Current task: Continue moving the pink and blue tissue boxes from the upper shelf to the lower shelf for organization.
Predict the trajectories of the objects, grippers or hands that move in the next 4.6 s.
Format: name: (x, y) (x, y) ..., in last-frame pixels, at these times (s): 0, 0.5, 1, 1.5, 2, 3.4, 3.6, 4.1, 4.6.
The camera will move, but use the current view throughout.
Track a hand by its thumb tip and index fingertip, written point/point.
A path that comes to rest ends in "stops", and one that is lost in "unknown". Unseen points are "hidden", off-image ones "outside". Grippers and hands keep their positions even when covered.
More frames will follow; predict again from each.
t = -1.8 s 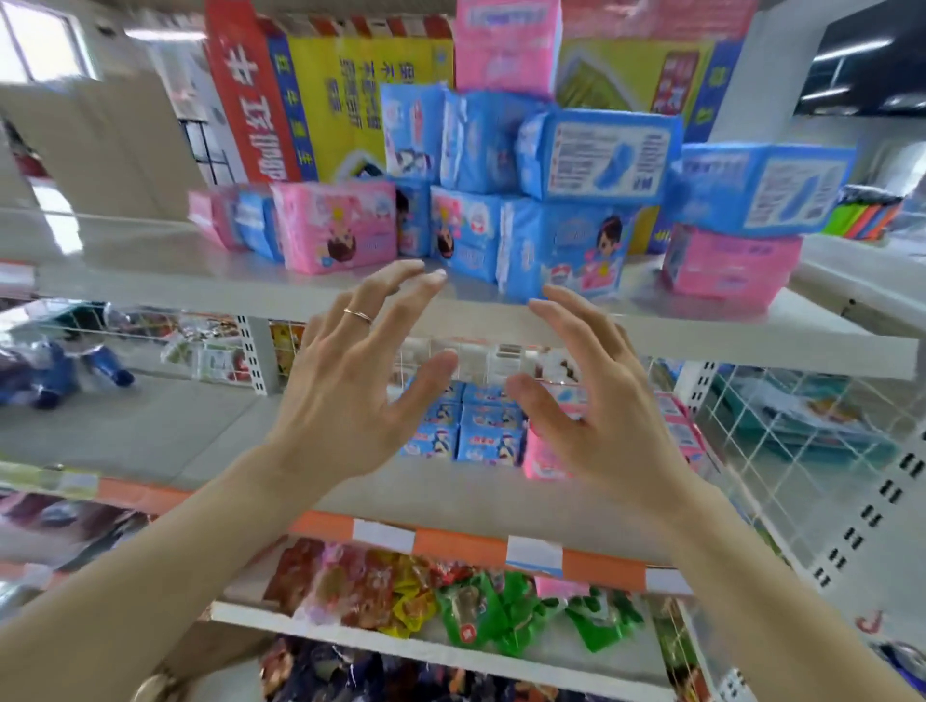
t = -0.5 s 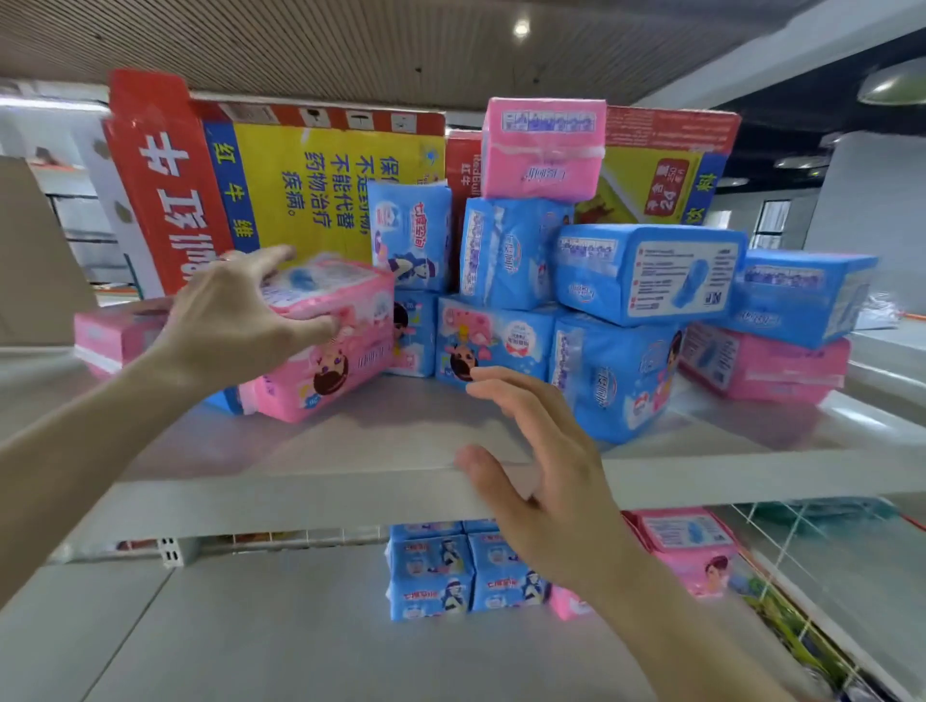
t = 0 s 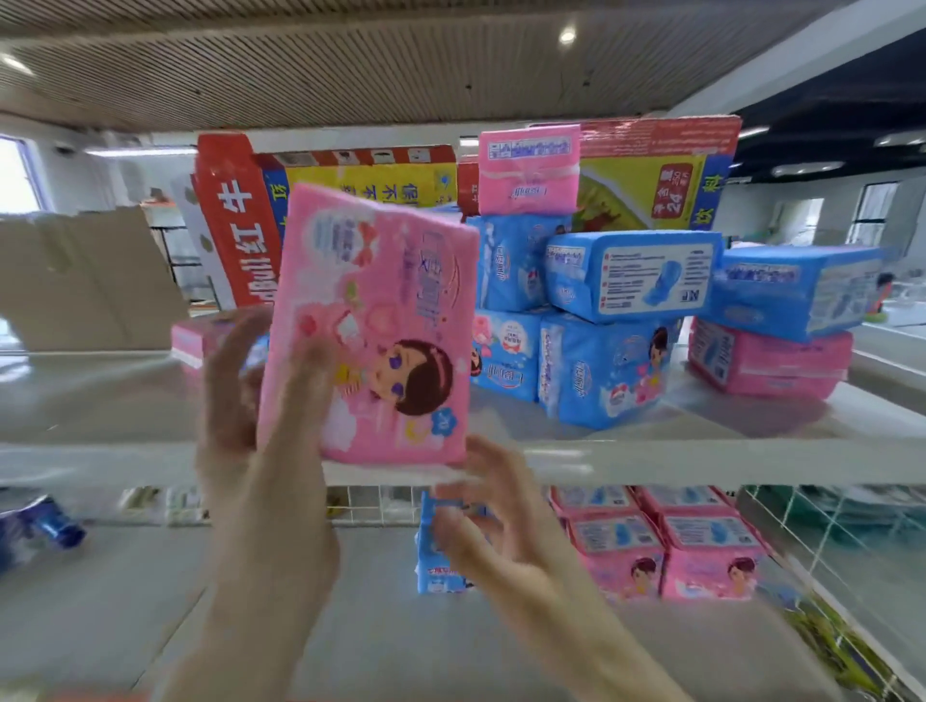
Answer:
pink tissue pack with cartoon girl: (450, 457) outside outside outside outside outside outside (744, 666) (740, 607)
right hand: (436, 531)/(440, 443) outside/(790, 636) outside outside (626, 696)/outside outside outside outside/(786, 658) (764, 643)/(779, 599)

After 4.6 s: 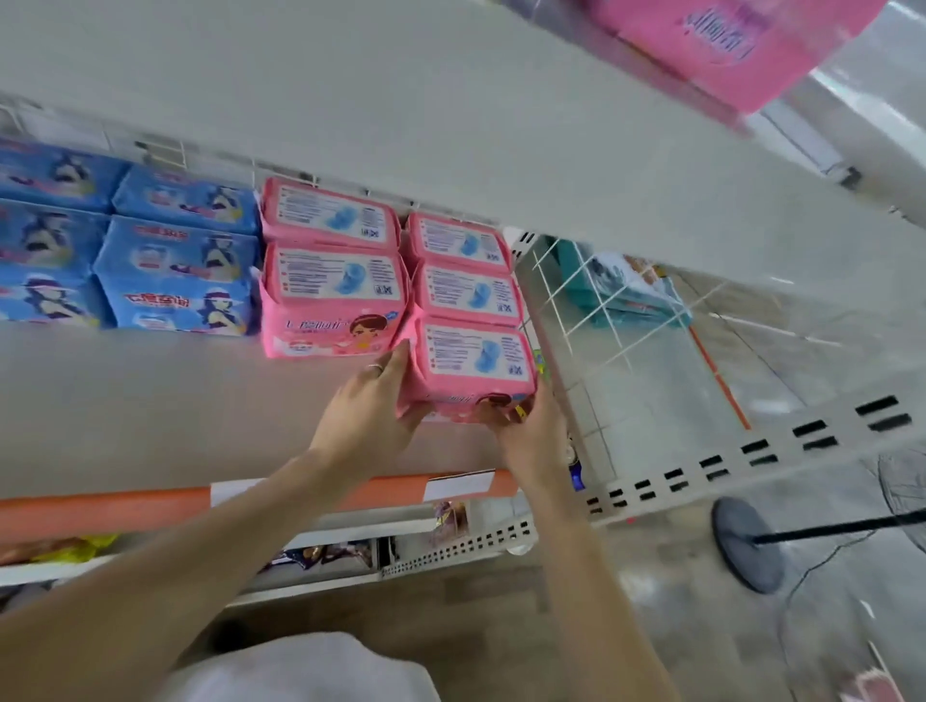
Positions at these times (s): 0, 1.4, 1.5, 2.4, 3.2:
pink tissue pack with cartoon girl: (470, 369) (467, 347) (467, 347) (467, 347) hidden
left hand: (434, 406)/(410, 340) (350, 568)/(283, 450) (309, 592)/(230, 466) unknown
right hand: (474, 411)/(509, 371) (439, 546)/(459, 426) (400, 552)/(426, 427) unknown

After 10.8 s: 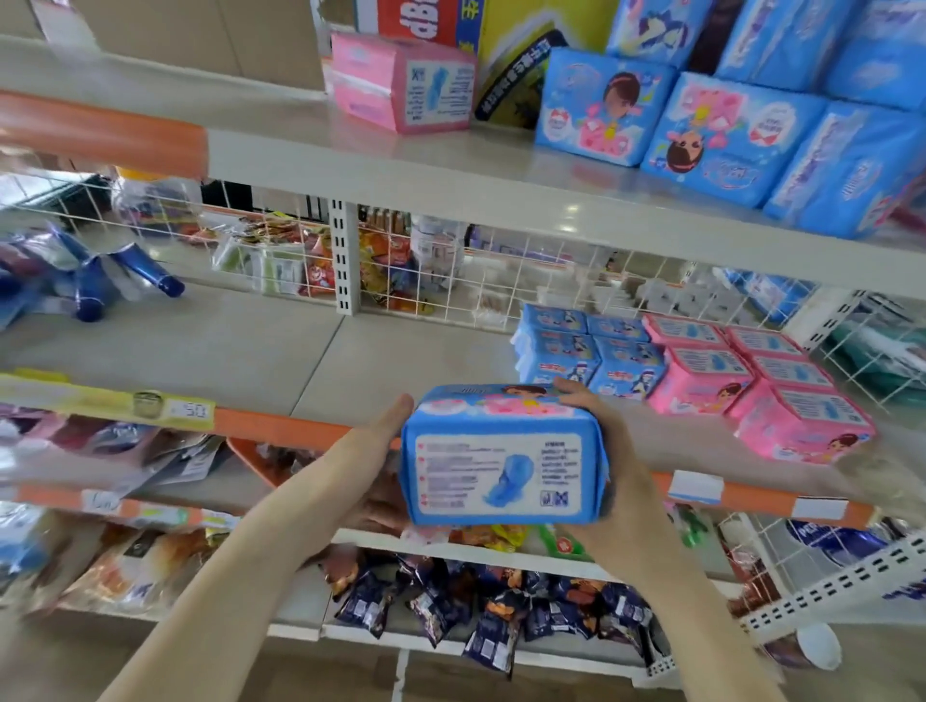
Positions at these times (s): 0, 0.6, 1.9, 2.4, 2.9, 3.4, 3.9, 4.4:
blue tissue pack with cartoon girl: (502, 454) (458, 424) (406, 316) (385, 301) (383, 298) stops
left hand: (419, 402)/(439, 455) (420, 418)/(423, 387) (382, 335)/(376, 319) (363, 311)/(347, 301) (361, 307)/(340, 309) (381, 345)/(376, 305) (423, 393)/(413, 328) (491, 393)/(471, 323)
right hand: (522, 503)/(557, 403) (518, 406)/(513, 437) (418, 334)/(434, 319) (401, 316)/(418, 311) (399, 317)/(416, 310) (391, 338)/(415, 299) (450, 378)/(464, 322) (521, 380)/(538, 318)

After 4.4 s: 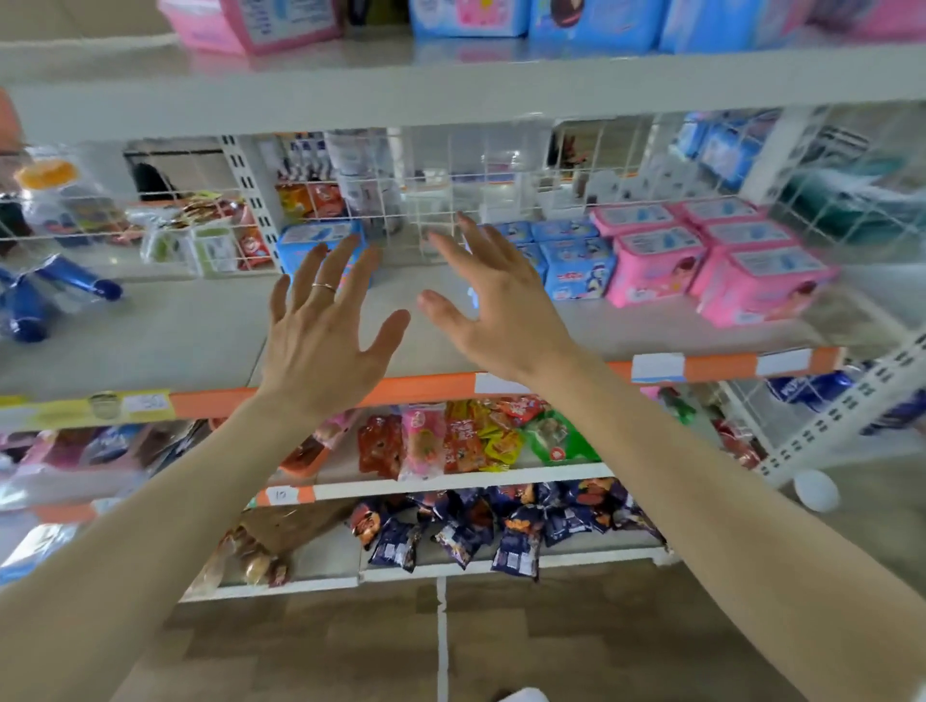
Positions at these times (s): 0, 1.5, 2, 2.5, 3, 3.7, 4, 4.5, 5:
left hand: (398, 310)/(369, 245) (399, 220)/(371, 107) outside outside outside outside outside outside outside
right hand: (421, 289)/(432, 222) (461, 189)/(497, 53) outside unknown

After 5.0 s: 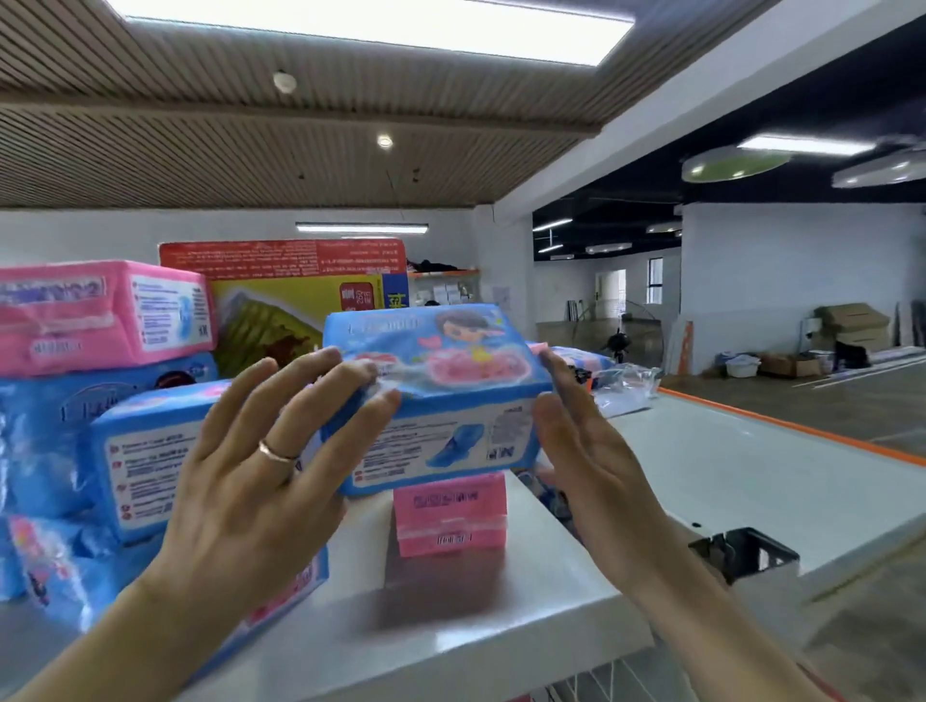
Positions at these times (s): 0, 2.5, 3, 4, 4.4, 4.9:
blue tissue pack with cartoon girl: (431, 395) outside outside outside outside outside

